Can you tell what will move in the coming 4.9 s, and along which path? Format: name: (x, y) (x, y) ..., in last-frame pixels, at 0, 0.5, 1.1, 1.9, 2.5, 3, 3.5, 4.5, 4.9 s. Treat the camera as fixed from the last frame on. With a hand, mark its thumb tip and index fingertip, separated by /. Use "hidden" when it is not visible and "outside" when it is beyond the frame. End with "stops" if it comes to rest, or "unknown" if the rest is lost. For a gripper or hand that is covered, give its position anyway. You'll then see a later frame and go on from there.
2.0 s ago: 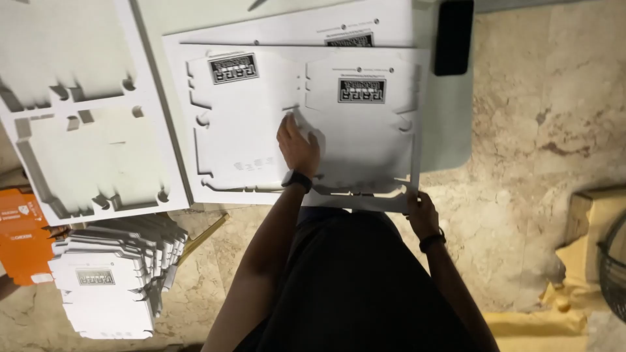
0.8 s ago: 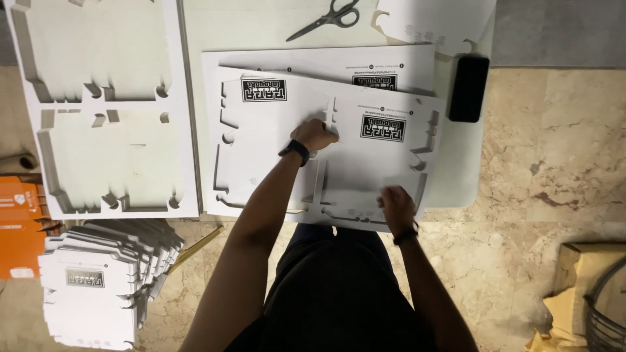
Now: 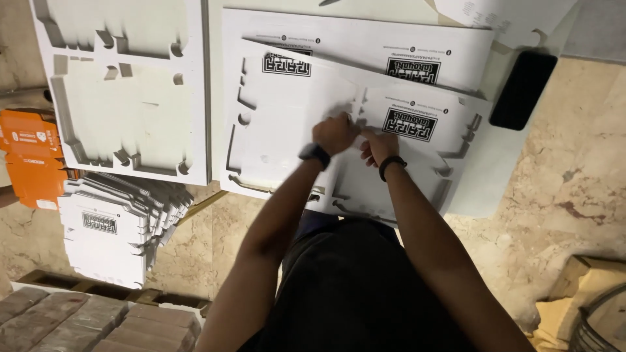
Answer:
white die-cut cardboard offcut frame: (350, 135) (346, 137) (345, 141) (351, 140) (340, 139) (345, 149) (347, 146) (347, 144) (344, 138)
left hand: (364, 125)/(347, 128) (349, 142)/(335, 129) (344, 143)/(333, 144) (348, 165)/(342, 156) (322, 210)/(315, 212) (329, 205)/(327, 202) (329, 210)/(331, 216) (322, 149)/(316, 147) (358, 120)/(348, 118)
right hand: (359, 132)/(361, 149) (354, 149)/(359, 166) (352, 149)/(358, 160) (350, 157)/(353, 170) (344, 157)/(351, 168) (348, 170)/(354, 183) (349, 220)/(365, 222) (356, 226)/(362, 220) (353, 224)/(357, 221)

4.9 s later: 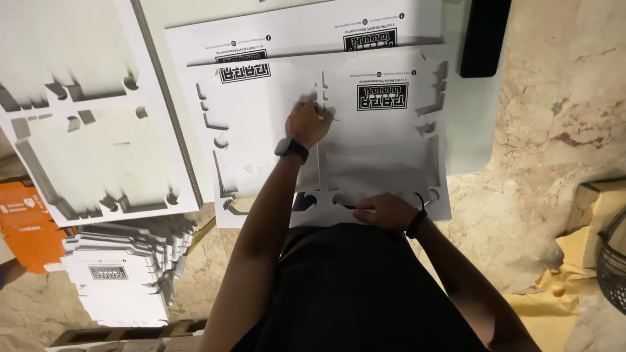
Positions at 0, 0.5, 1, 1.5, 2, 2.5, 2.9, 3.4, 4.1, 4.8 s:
left hand: (331, 111)/(321, 111) (330, 104)/(322, 120) (316, 115)/(312, 113) (321, 147)/(312, 129) (320, 127)/(317, 142) (318, 129)/(317, 140) (319, 133)/(313, 132) (325, 137)/(315, 130) (335, 135)/(333, 128) (331, 138)/(325, 136)
right hand: (351, 214)/(355, 210) (332, 110)/(342, 131) (339, 117)/(343, 135) (330, 129)/(343, 141) (330, 130)/(343, 141) stops

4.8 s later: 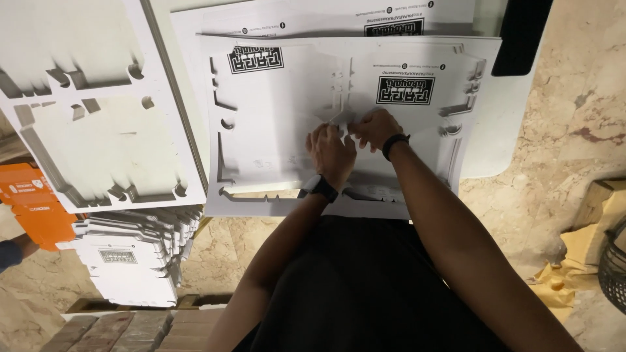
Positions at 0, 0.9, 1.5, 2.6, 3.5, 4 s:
left hand: (347, 137)/(340, 134) (339, 124)/(333, 125) (350, 137)/(348, 140) (347, 125)/(333, 118) (344, 121)/(333, 138) (346, 129)/(339, 140)
right hand: (345, 128)/(356, 138) (348, 131)/(355, 139) (349, 125)/(359, 138) (356, 130)/(356, 137) (352, 130)/(355, 137) (359, 132)/(361, 144)

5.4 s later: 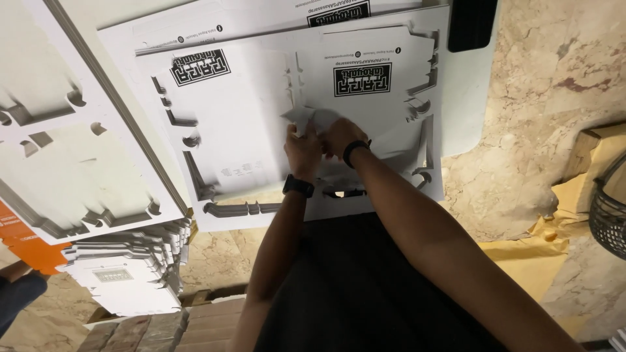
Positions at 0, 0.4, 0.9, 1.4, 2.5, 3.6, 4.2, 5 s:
white die-cut cardboard offcut frame: (306, 116) (311, 118) (300, 108) (305, 105) (306, 100) (295, 101) (321, 174) (229, 314)
white box blanks with black logo: (235, 122) (238, 123) (235, 110) (237, 114) (236, 112) (292, 91) stops
left hand: (310, 124)/(296, 127) (329, 142)/(319, 138) (311, 114)/(296, 115) (314, 113)/(310, 115) (185, 101)/(178, 72) (143, 139)/(146, 94) (67, 255)/(62, 226) outside
right hand: (321, 140)/(326, 158) (331, 128)/(331, 138) (308, 144)/(312, 127) (422, 129)/(432, 87) (435, 130)/(443, 95) (463, 125)/(473, 84) (519, 137)/(544, 85) (424, 139)/(415, 127)

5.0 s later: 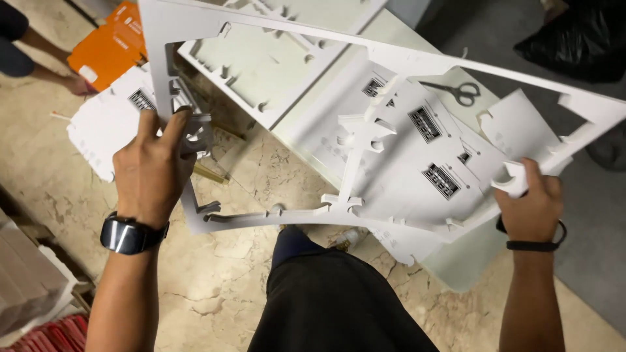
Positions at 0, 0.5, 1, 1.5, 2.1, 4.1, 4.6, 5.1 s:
white die-cut cardboard offcut frame: (364, 132) (295, 97) (258, 62) (263, 25) (272, 27) (283, 24) (287, 29) (284, 21)
left hand: (182, 146)/(184, 115) (31, 164)/(18, 125) (75, 112)/(71, 80) (149, 43)/(147, 23) (184, 57)/(171, 28) (231, 81)/(217, 65) (235, 87)/(221, 76) (230, 74)/(218, 66)
right hand: (503, 186)/(519, 162) (450, 108)/(465, 62) (374, 16)/outside outside outside unknown

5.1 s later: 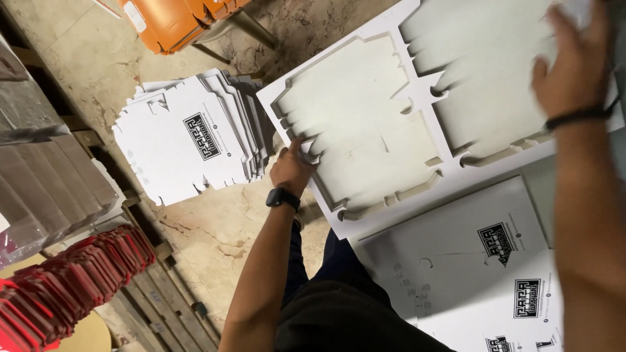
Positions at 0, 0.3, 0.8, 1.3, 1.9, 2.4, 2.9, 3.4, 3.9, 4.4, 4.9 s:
white box blanks with black logo: (484, 298) (484, 298) (484, 298) (484, 298) (484, 298) (493, 306) (511, 349) (465, 335) outside outside (470, 351)
white box blanks with black logo: (484, 345) (484, 345) (484, 345) (484, 345) (484, 345) (484, 345) outside (451, 322) (456, 335) (458, 337) (452, 327)
left hand: (316, 161)/(304, 137) (298, 149)/(285, 137) (293, 89)/(276, 90) (287, 91)/(279, 74) (353, 226)/(353, 214) (446, 304)/(408, 273) (441, 348)/outside (414, 332)/(411, 323) (415, 337)/(424, 318) (424, 345)/(436, 326) (425, 329)/(423, 312)
right hand: (541, 60)/(550, 12) (458, 212)/(468, 200) (376, 321)/(390, 320) (311, 324)/(321, 325) outside outside outside outside outside outside outside

